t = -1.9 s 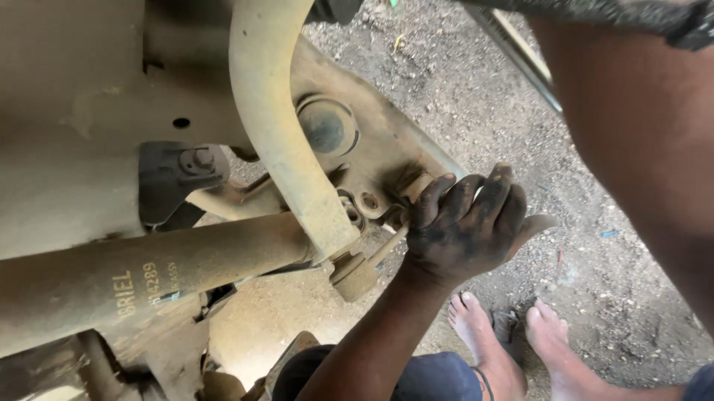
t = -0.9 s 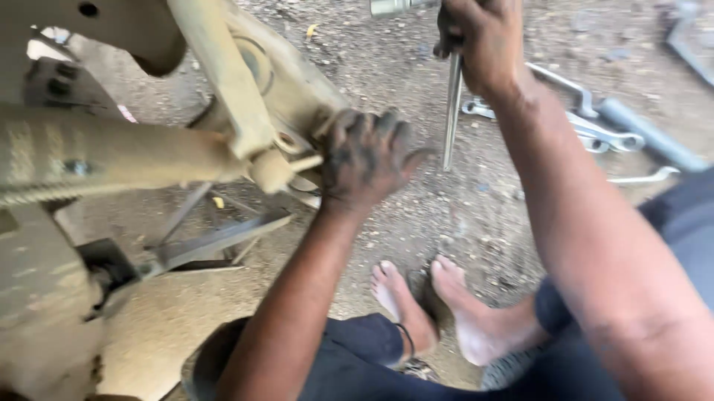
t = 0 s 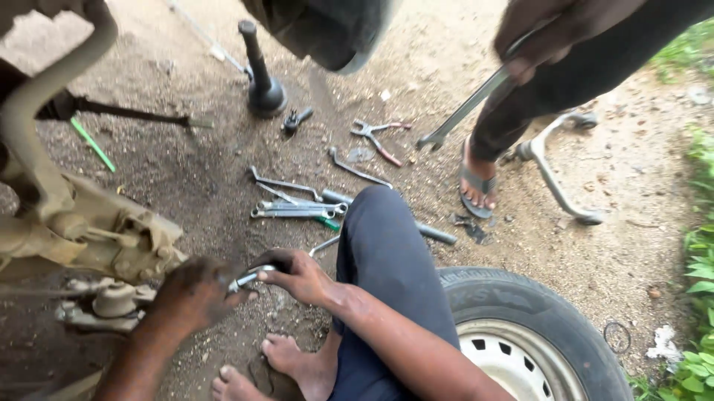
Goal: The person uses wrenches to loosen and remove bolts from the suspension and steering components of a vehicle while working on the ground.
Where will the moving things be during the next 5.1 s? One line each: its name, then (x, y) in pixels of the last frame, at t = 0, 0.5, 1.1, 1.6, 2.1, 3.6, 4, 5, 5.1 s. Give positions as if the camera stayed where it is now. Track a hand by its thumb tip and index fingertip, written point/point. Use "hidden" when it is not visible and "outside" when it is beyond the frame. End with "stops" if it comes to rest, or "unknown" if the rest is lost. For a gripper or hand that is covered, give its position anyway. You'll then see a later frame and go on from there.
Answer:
L-shaped socket wrench handle: (257, 273) (244, 291) (267, 300) (283, 400) (293, 398) (271, 236) (297, 240) (252, 259) (252, 259)
short chrome socket: hidden hidden hidden hidden hidden (226, 290) (253, 258) stops
double open-ended wrench: (469, 106) (423, 147) (312, 253) (308, 391) (315, 399) (260, 207) (292, 189) (217, 247) (205, 254)
left hand: (246, 298)/(240, 271) (244, 309)/(231, 295) (272, 323)/(251, 300) outside/(289, 371) outside/(281, 367) (237, 295)/(228, 277) (248, 290)/(236, 272) (210, 248)/(221, 262) (191, 245)/(209, 255)
right hand: (261, 280)/(256, 268) (428, 163)/(414, 146) (305, 265)/(289, 261) outside outside (268, 220)/(267, 232) (285, 195)/(280, 198) (227, 256)/(202, 237) (221, 262)/(194, 242)

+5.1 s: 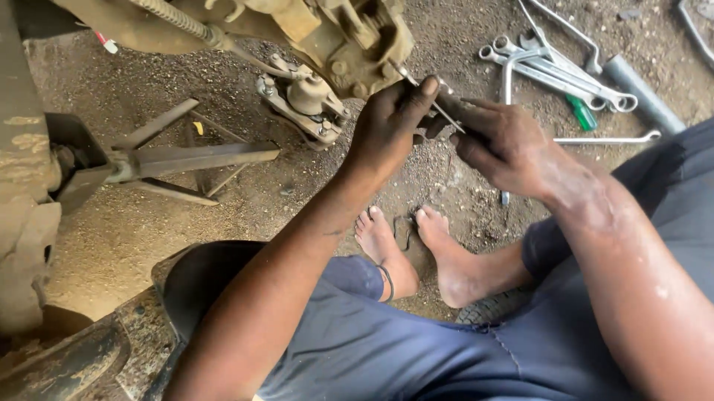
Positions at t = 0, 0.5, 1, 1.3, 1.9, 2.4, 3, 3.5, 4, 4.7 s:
double open-ended wrench: (428, 98) (427, 22) (403, 28) (414, 97) (328, 114) (337, 98) (337, 71) (333, 73) (322, 69) (327, 78)
long offset ring spanner: (563, 76) (563, 76) (563, 76) (563, 76) (563, 76) (518, 76) (572, 23) (452, 58) (500, 44) (507, 75)
left hand: (436, 86)/(438, 109) (445, 94)/(433, 117) (410, 99)/(391, 97) (418, 110)/(404, 103) (354, 94)/(354, 79) (352, 70)/(349, 50) (357, 62)/(352, 37) (352, 61)/(347, 34) (343, 61)/(340, 38) (346, 74)/(339, 47)
right hand: (454, 137)/(442, 83) (512, 3)/(505, 9) (449, 33)/(442, 33) (435, 126)/(434, 68) (548, 93)/(553, 93) (542, 106)/(541, 102) (594, 85)/(583, 38) (483, 119)/(475, 75) (522, 93)/(518, 76) (537, 111)/(535, 87)

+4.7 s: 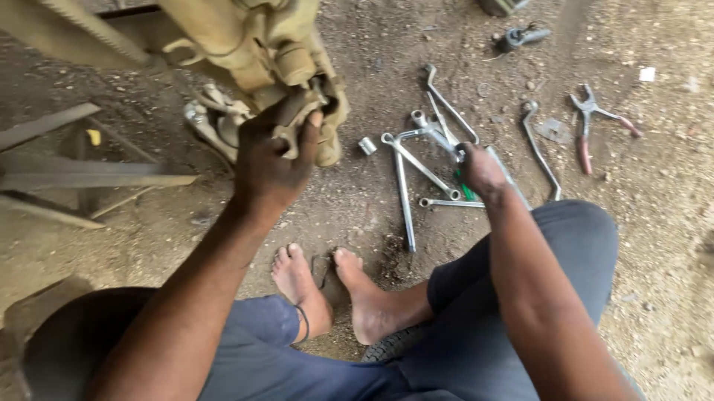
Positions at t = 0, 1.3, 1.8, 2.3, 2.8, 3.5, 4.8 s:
double open-ended wrench: (298, 120) (313, 130) (310, 134) (309, 135) (311, 135) (308, 133) (307, 115)
long offset ring spanner: (442, 138) (455, 135) (436, 106) (468, 87) (455, 123) (431, 139) (387, 103)
left hand: (318, 121)/(313, 94) (331, 132)/(329, 102) (327, 133)/(327, 104) (326, 134)/(327, 107) (330, 132)/(330, 109) (326, 133)/(329, 106) (318, 126)/(312, 105)
right hand: (459, 168)/(458, 148) (398, 188)/(387, 147) (395, 167)/(387, 158) (408, 170)/(398, 131) (403, 194)/(393, 144) (387, 196)/(379, 152) (356, 120)/(358, 128)

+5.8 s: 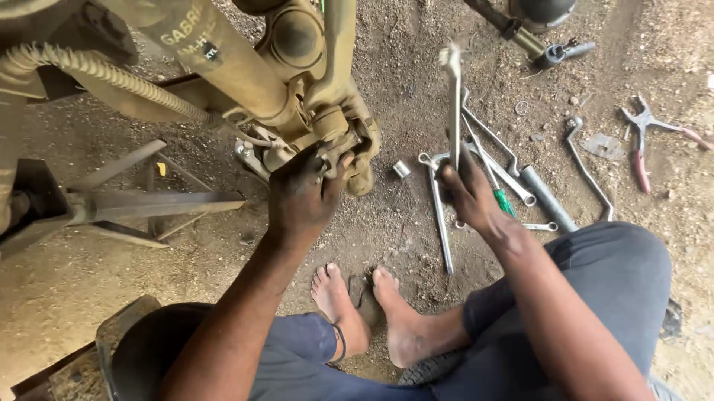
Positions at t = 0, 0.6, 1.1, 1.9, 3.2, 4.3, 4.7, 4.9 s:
double open-ended wrench: (338, 150) (343, 152) (345, 147) (335, 136) (323, 167) (416, 122) (397, 136) (394, 133)
long offset ring spanner: (454, 117) (415, 178) (421, 194) (403, 157) (403, 135) (388, 163) stops
left hand: (339, 162)/(335, 149) (342, 159)/(343, 152) (343, 155)/(346, 148) (346, 145)/(341, 144) (312, 174)/(318, 160) (396, 223)/(382, 214) (394, 220)/(379, 203) (396, 209)/(381, 198)
right hand: (444, 169)/(448, 135) (434, 225)/(433, 175) (424, 231)/(422, 172) (416, 202)/(416, 167) (408, 155)/(408, 133) (459, 119)/(452, 123) (422, 129)/(408, 124) (418, 117)/(405, 116)

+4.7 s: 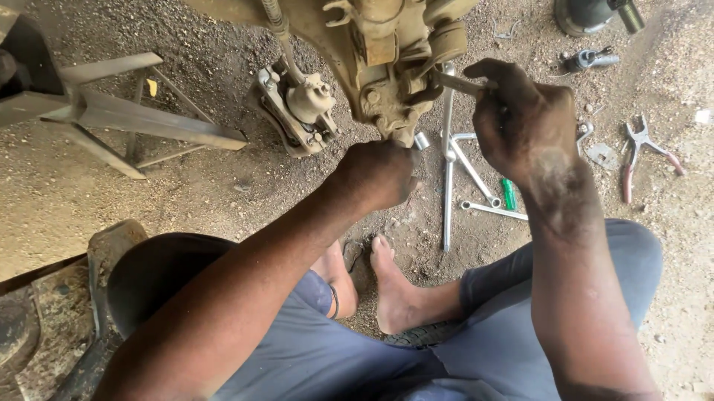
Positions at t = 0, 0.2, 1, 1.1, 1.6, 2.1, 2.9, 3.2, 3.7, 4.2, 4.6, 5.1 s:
double open-ended wrench: (463, 85) (457, 82) (451, 81) (444, 80) (431, 83) (430, 80) (391, 86) (373, 77) (380, 64) (385, 64) (378, 82) (406, 102)
long offset ring spanner: (448, 111) (448, 111) (448, 111) (448, 111) hidden hidden (419, 104) (435, 87) (462, 106) (449, 114) (429, 110) (402, 111)
left hand: (413, 183)/(399, 164) (419, 171)/(403, 158) (435, 136)/(438, 79) (434, 114)/(426, 71) (445, 83)/(384, 8) (432, 88)/(406, 31) (418, 41)/outside (408, 43)/outside (411, 46)/(383, 35) (413, 47)/(395, 35) (411, 50)/(392, 28) (433, 85)/(381, 18)
right hand: (496, 81)/(478, 74) (491, 68)/(474, 65) (458, 103)/(467, 67) (458, 96)/(463, 64) (432, 105)/(442, 69) (431, 114)/(434, 61) (421, 140)/(430, 106) (428, 117)/(420, 123) (478, 162)/(476, 119) (458, 173)/(461, 127) (441, 165)/(449, 122) (416, 148)/(409, 135)

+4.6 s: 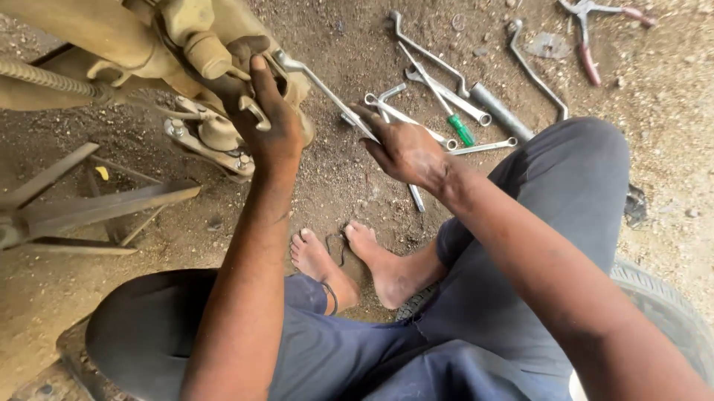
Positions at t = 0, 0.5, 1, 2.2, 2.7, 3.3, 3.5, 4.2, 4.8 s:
double open-ended wrench: (252, 102) (278, 111) (301, 111) (290, 78) (292, 104) (295, 112) (300, 110) (305, 108) (300, 102)
long offset ring spanner: (332, 98) (324, 105) (319, 90) (430, 162) (410, 149) (409, 158) (419, 148) (418, 126) (339, 20)
left hand: (259, 63)/(240, 49) (295, 84)/(211, 51) (324, 91)/(217, 59) (315, 52)/(224, 44) (294, 107)/(286, 82) (314, 128)/(276, 86) (321, 120)/(285, 86) (319, 118)/(282, 83) (328, 125)/(282, 86)
right hand: (366, 144)/(353, 102) (349, 134)/(341, 125) (321, 90)/(319, 95) (438, 152)/(402, 146) (419, 159)/(391, 158) (433, 174)/(393, 158) (411, 185)/(399, 151) (403, 146)/(403, 124) (312, 9)/(322, 19)

